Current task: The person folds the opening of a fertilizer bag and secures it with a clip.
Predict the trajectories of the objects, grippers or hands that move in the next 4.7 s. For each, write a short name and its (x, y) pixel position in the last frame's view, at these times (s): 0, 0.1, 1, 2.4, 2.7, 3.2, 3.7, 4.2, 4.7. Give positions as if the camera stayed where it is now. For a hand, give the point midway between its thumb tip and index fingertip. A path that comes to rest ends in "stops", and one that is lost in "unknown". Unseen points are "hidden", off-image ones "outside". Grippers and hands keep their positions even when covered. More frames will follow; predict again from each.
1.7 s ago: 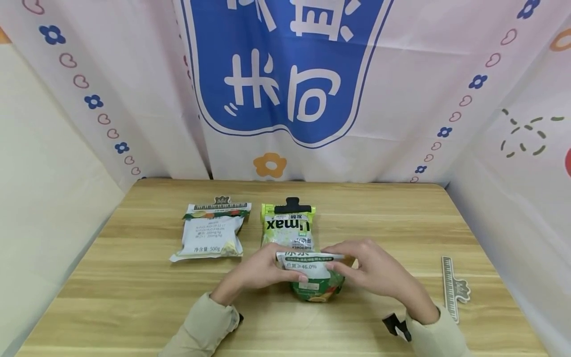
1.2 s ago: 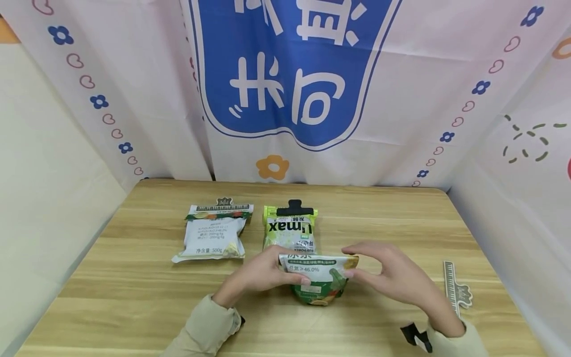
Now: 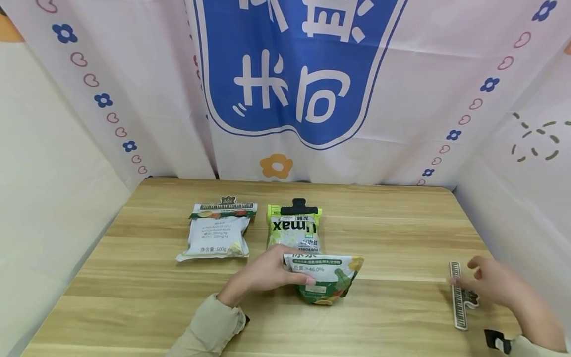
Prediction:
long white bag clip: (459, 296) (459, 295) (461, 294) (431, 266) (419, 258) (407, 243) (399, 235) (385, 231) (369, 226)
right hand: (450, 275) (455, 292) (457, 293) (427, 265) (408, 254) (401, 232) (396, 227) (381, 228) (368, 232)

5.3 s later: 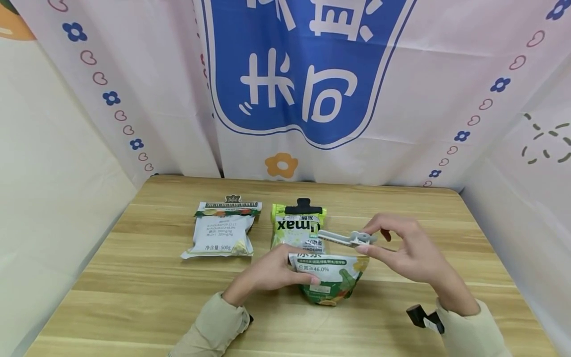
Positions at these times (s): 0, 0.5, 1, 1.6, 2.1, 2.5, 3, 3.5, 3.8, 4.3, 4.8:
long white bag clip: (352, 241) (341, 253) (333, 259) stops
right hand: (351, 245) (342, 256) (327, 259) (322, 257) (322, 257) (322, 259) (321, 259) (321, 260) (327, 263) (334, 270) (329, 276)

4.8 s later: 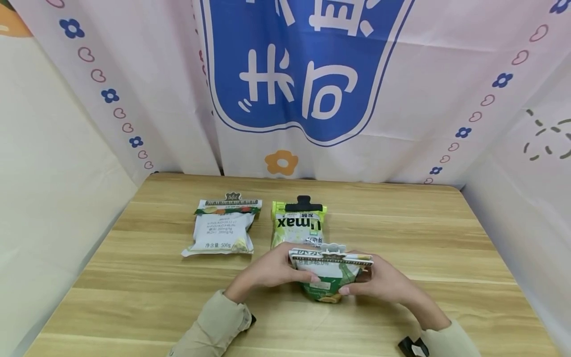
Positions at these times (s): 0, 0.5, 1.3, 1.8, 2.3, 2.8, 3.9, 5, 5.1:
green and white fertilizer bag: (328, 276) (328, 276) (330, 277) (336, 276) (348, 263) (362, 259) (382, 247) (382, 239) (380, 239)
long white bag clip: (332, 258) (331, 258) (333, 259) (340, 253) (354, 229) (366, 222) (384, 214) (381, 211) (378, 213)
left hand: (314, 266) (309, 270) (311, 276) (312, 279) (323, 265) (338, 260) (355, 242) (358, 234) (357, 236)
right hand: (329, 274) (329, 274) (328, 273) (335, 275) (350, 270) (366, 265) (385, 252) (385, 239) (383, 238)

